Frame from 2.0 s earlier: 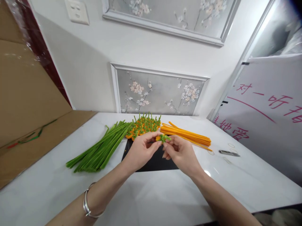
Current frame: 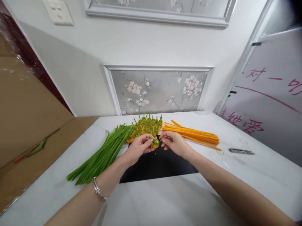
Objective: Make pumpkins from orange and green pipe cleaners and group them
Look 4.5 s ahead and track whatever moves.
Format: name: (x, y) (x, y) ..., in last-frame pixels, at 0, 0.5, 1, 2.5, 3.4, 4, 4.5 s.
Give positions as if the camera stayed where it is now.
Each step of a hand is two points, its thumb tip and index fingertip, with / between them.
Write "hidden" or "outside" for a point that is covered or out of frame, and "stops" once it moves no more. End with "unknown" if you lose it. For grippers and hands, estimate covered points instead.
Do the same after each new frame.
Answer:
left hand: (156, 140)/(154, 140) (158, 139)/(157, 135) (159, 139)/(158, 138) (158, 144)/(162, 137) (159, 145)/(159, 133) (158, 145)/(160, 142) (160, 143)/(159, 144)

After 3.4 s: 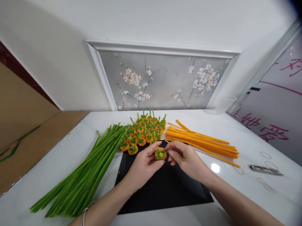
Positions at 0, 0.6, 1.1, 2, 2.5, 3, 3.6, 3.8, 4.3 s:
orange pipe-cleaner pumpkin with green stem: (160, 154) (161, 156) (164, 160) (161, 155) (160, 157) (160, 151) (158, 149) (159, 148) (161, 152)
left hand: (164, 161)/(163, 142) (162, 160)/(164, 156) (165, 160)/(164, 160) (161, 149)/(158, 151) (161, 154)/(166, 153) (161, 154)/(164, 147) (157, 155)/(158, 139) (159, 154)/(158, 138) (161, 153)/(162, 145)
right hand: (169, 152)/(166, 152) (168, 156)/(162, 158) (168, 156)/(166, 161) (167, 151)/(165, 152) (165, 158)/(165, 154) (168, 154)/(167, 145) (159, 161)/(161, 169) (161, 157)/(163, 166) (167, 156)/(160, 148)

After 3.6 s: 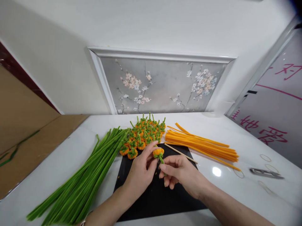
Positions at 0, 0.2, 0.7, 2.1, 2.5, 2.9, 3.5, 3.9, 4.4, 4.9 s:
orange pipe-cleaner pumpkin with green stem: (159, 153) (159, 151) (161, 156) (159, 154) (159, 156) (162, 154) (160, 156) (161, 159) (166, 155) (164, 160)
left hand: (157, 159)/(158, 142) (159, 158)/(158, 141) (161, 157)/(162, 149) (157, 159)/(158, 141) (153, 158)/(157, 141) (157, 154)/(160, 151) (163, 162)/(163, 161) (161, 160)/(165, 161) (160, 155)/(161, 152) (163, 161)/(164, 157)
right hand: (159, 165)/(162, 173) (161, 161)/(163, 170) (167, 160)/(160, 152) (168, 156)/(169, 152) (160, 163)/(162, 170) (164, 158)/(162, 159) (163, 164)/(159, 172) (167, 154)/(166, 153) (168, 154)/(169, 154) (169, 160)/(164, 159)

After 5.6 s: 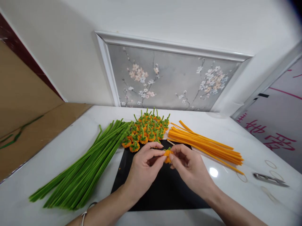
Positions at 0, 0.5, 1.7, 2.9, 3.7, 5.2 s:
orange pipe-cleaner pumpkin with green stem: (168, 156) (167, 156) (169, 159) (164, 152) (163, 154) (163, 151)
left hand: (163, 156)/(168, 157) (165, 158)/(167, 157) (166, 162)/(170, 160) (162, 149)/(164, 143) (167, 160)/(164, 149) (166, 158)/(165, 145)
right hand: (170, 155)/(169, 156) (171, 156)/(169, 156) (171, 158)/(169, 159) (174, 154)/(167, 155) (173, 154)/(166, 155) (178, 148)/(172, 140)

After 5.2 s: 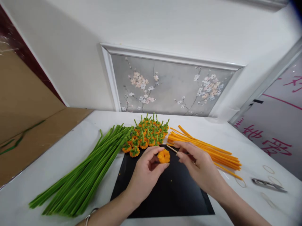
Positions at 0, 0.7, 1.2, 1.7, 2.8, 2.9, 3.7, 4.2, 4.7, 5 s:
left hand: (166, 162)/(166, 150) (168, 159)/(167, 155) (168, 163)/(166, 148) (164, 158)/(165, 155) (167, 157)/(169, 157) (165, 154)/(167, 156) (163, 152)/(164, 152) (169, 161)/(166, 148) (166, 165)/(171, 152) (168, 165)/(170, 150)
right hand: (178, 153)/(172, 145) (172, 160)/(170, 157) (173, 158)/(172, 157) (170, 159)/(170, 157) (169, 158)/(167, 156) (171, 156)/(168, 154) (174, 154)/(169, 147) (171, 160)/(169, 164) (170, 160)/(164, 162) (171, 163)/(164, 161)

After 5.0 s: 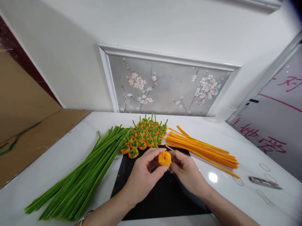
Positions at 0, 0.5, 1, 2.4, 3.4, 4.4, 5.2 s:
orange pipe-cleaner pumpkin with green stem: (165, 159) (161, 153) (160, 162) (150, 150) (149, 148) (149, 143) (149, 143)
left hand: (167, 166)/(169, 151) (163, 158)/(163, 151) (163, 155)/(166, 157) (166, 168)/(172, 172) (143, 156)/(146, 151) (154, 156)/(156, 160) (152, 154)/(154, 159)
right hand: (170, 164)/(163, 162) (176, 152)/(173, 155) (175, 160)/(167, 162) (159, 144)/(158, 146) (155, 153)/(150, 151) (168, 169)/(161, 161) (175, 151)/(171, 152)

